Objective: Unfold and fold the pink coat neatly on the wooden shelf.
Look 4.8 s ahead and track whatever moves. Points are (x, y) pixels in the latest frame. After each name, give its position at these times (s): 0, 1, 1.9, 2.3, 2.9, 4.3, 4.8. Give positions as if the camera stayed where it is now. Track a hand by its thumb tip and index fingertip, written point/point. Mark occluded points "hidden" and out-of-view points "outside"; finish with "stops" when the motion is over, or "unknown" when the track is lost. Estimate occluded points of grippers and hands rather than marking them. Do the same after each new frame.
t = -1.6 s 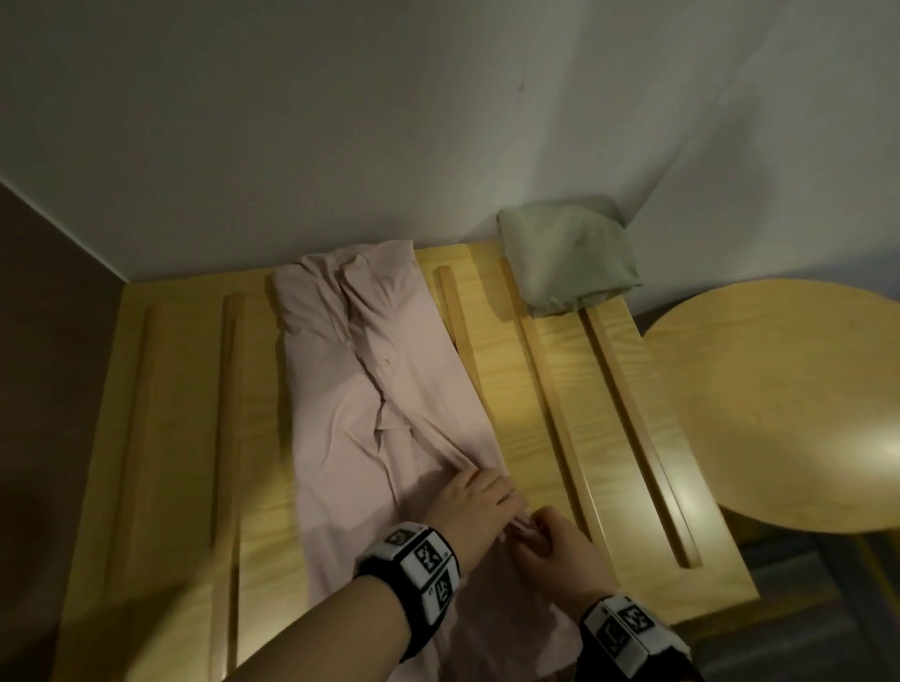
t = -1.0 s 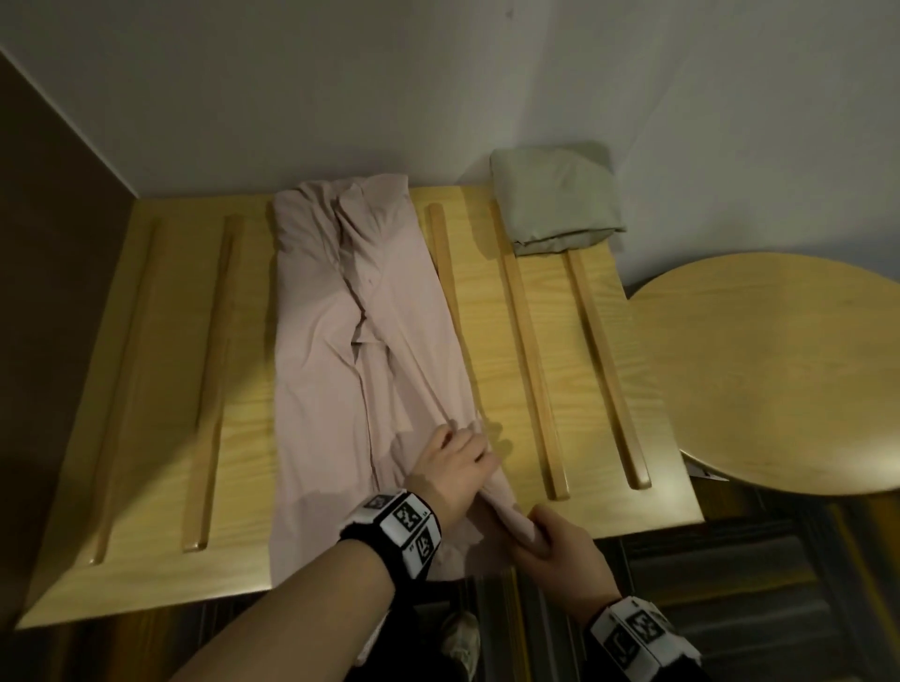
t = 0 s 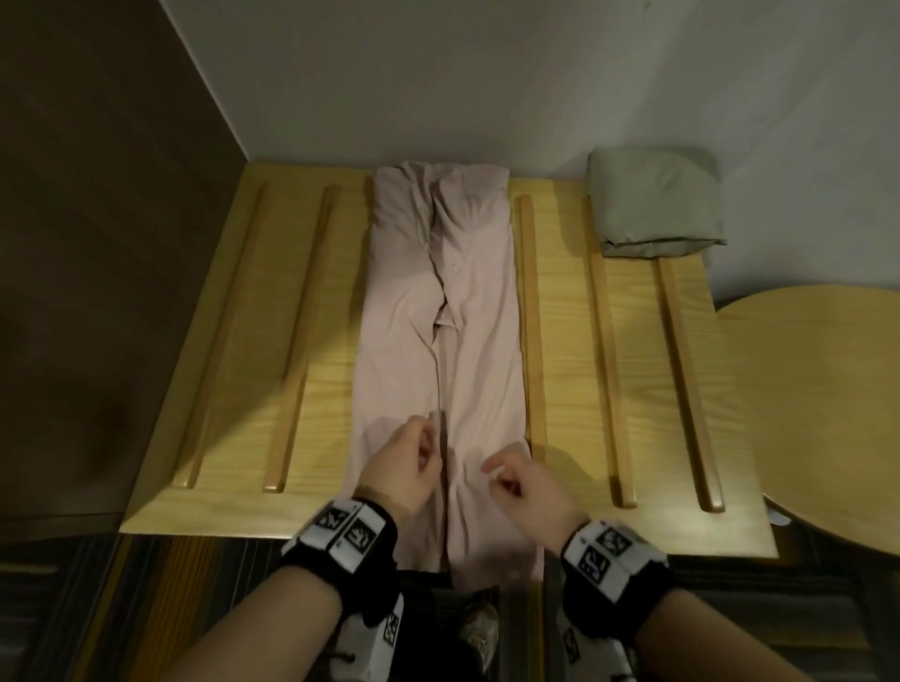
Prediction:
pink coat: (440, 359) (440, 338) (444, 332) (442, 328) (443, 314) (445, 273) (441, 280)
left hand: (440, 447)/(438, 434) (441, 310)/(434, 321) (434, 359)/(442, 304) (432, 377)/(439, 324) (384, 201)/(369, 196) (407, 161)/(403, 162) (413, 166)/(408, 165)
right hand: (489, 478)/(481, 467) (453, 310)/(471, 309) (440, 338)/(449, 285) (416, 341)/(448, 287) (508, 228)/(518, 223) (466, 169)/(468, 173) (449, 169)/(456, 168)

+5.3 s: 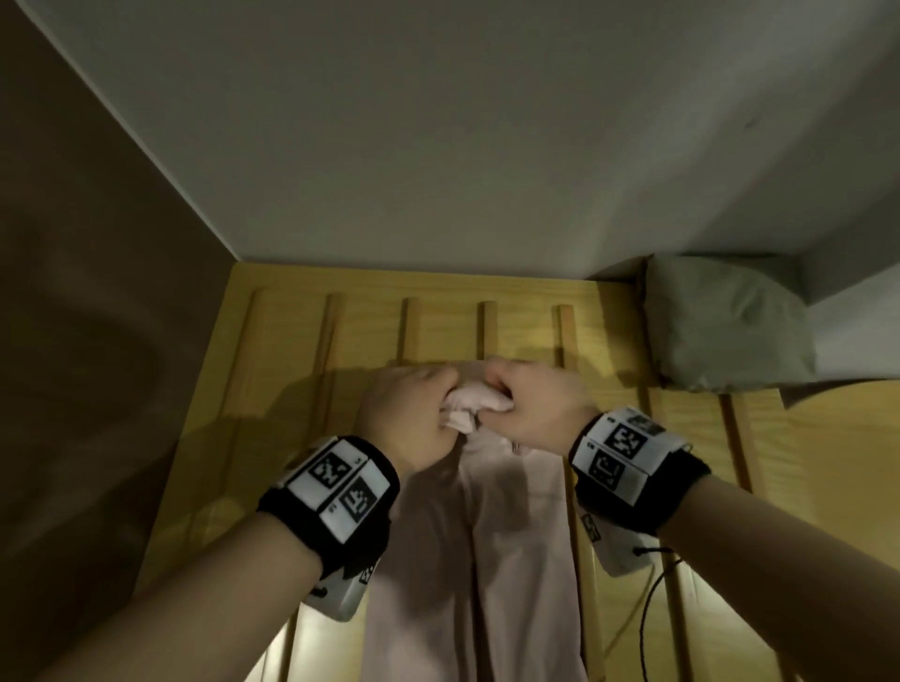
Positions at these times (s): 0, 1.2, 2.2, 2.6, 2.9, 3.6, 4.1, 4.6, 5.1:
pink coat: (472, 513) (470, 548) (475, 555) (474, 552) (475, 563) (475, 558) (472, 540) (471, 451) (470, 450)
left hand: (456, 415)/(445, 406) (409, 488)/(372, 490) (438, 517)/(408, 500) (418, 494)/(410, 512) (417, 528)/(414, 530) (405, 451)/(370, 429) (413, 437)/(391, 407) (402, 301)/(370, 262) (422, 391)/(390, 351)
right hand: (474, 408)/(494, 400) (520, 487)/(544, 483) (529, 498)/(542, 478) (534, 489)/(546, 514) (531, 517)/(555, 531) (531, 440)/(550, 420) (534, 433)/(544, 424) (539, 300)/(560, 269) (511, 392)/(548, 306)

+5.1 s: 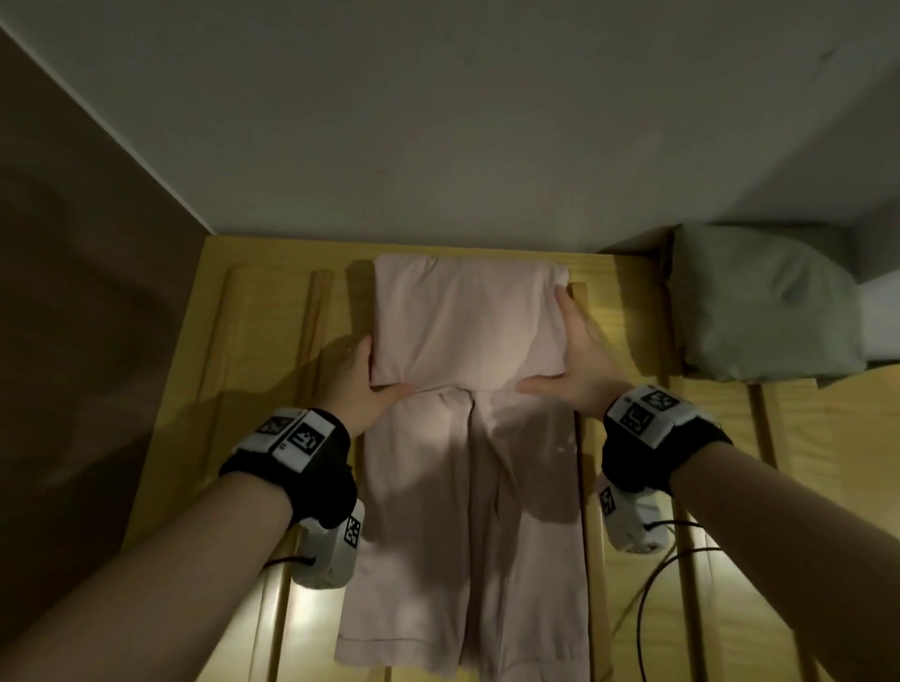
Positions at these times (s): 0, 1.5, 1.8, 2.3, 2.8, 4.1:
pink coat: (471, 443) (471, 448) (469, 497) (474, 515) (471, 510) (488, 485)
left hand: (418, 381)/(382, 336) (404, 320)/(400, 276) (393, 429)/(410, 386) (384, 542)/(404, 502) (426, 435)/(399, 370) (407, 576)/(435, 502)
right hand: (517, 382)/(559, 285) (567, 339)/(564, 291) (569, 426)/(565, 398) (567, 537)/(546, 521) (546, 443)/(550, 387) (553, 533)/(553, 513)

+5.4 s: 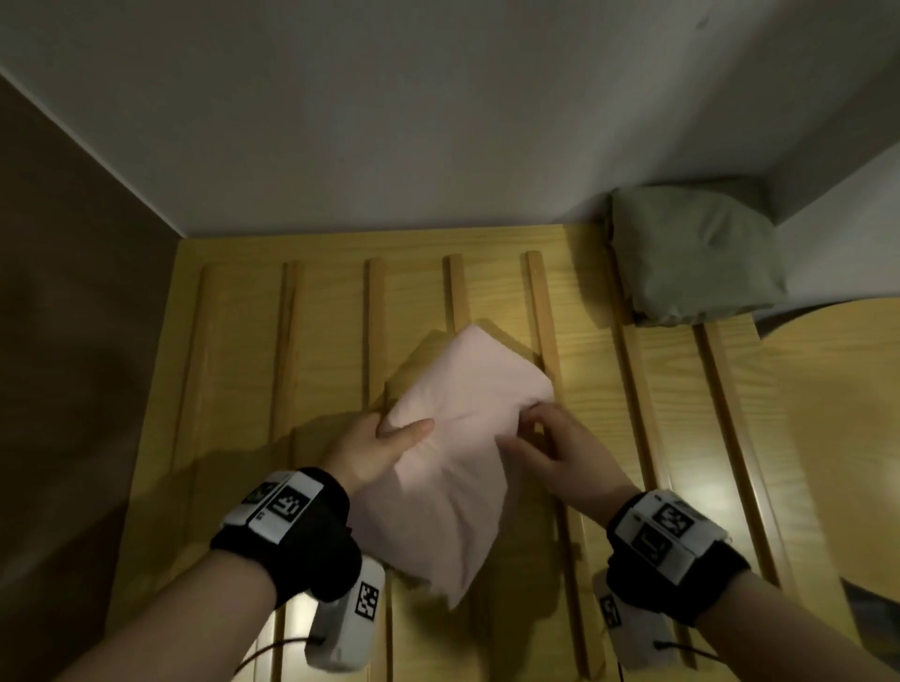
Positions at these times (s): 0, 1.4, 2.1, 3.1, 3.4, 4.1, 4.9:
pink coat: (453, 457) (461, 421) (444, 429) (786, 249) (810, 196) (769, 211) (718, 247)
left hand: (433, 422)/(425, 432) (452, 440)/(433, 375) (436, 427)/(489, 363) (568, 262)/(552, 248) (610, 190)/(583, 198) (537, 239)/(516, 231) (600, 240)/(566, 232)
right hand: (498, 436)/(511, 428) (492, 426)/(508, 379) (515, 431)/(515, 410) (740, 251)/(749, 227) (776, 200)/(782, 197) (702, 244)/(692, 237) (725, 257)/(737, 250)

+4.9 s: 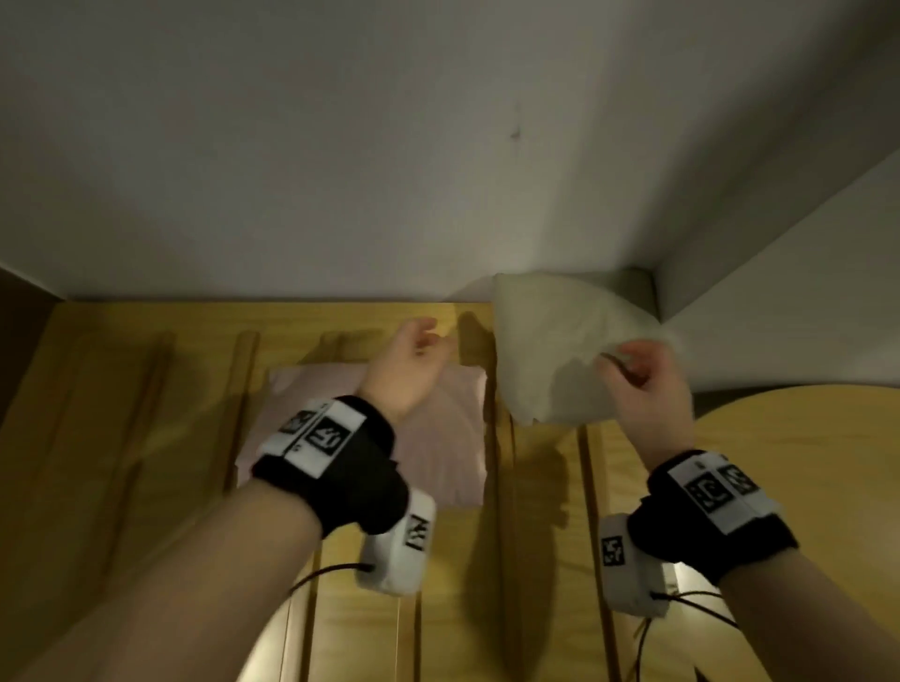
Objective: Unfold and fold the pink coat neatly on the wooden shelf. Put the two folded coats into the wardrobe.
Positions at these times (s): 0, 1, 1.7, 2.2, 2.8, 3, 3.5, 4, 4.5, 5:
pink coat: (408, 439) (408, 439) (408, 439) (408, 439) (383, 458) (393, 467) (469, 557) hidden hidden hidden
folded olive-green coat: (574, 345) (601, 358) (319, 417) (322, 425) (326, 436) (331, 445) (370, 500) (642, 664) hidden hidden
left hand: (455, 335)/(435, 319) (563, 366)/(536, 343) (287, 426)/(272, 397) (276, 416)/(284, 426) (299, 441)/(301, 449) (307, 455)/(307, 455) (330, 518)/(352, 501) (544, 624)/(554, 585) unknown
right hand: (597, 358)/(614, 349) (626, 386)/(620, 370) (361, 443)/(359, 392) (401, 431)/(478, 379) (406, 449)/(431, 424) (414, 460)/(450, 423) (478, 499)/(476, 465) (803, 634)/(721, 538) outside unknown

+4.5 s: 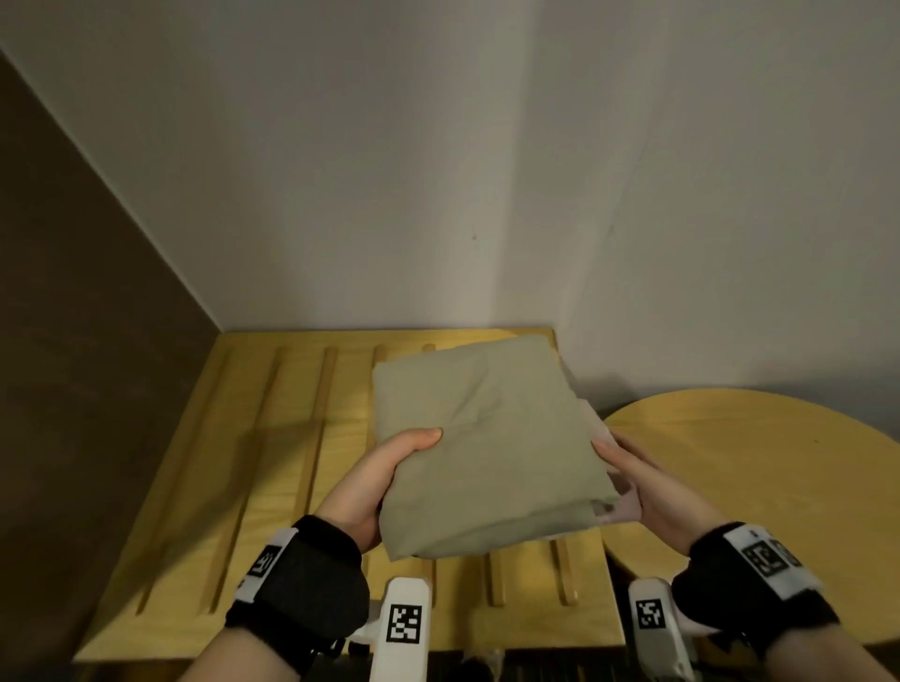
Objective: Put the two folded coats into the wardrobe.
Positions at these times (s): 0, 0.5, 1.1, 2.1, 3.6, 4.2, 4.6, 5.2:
folded olive-green coat: (487, 444) outside hidden hidden hidden hidden hidden hidden
left hand: (446, 438)/(457, 437) outside unknown
right hand: (597, 440)/(579, 424) (283, 678)/(278, 654) outside outside unknown

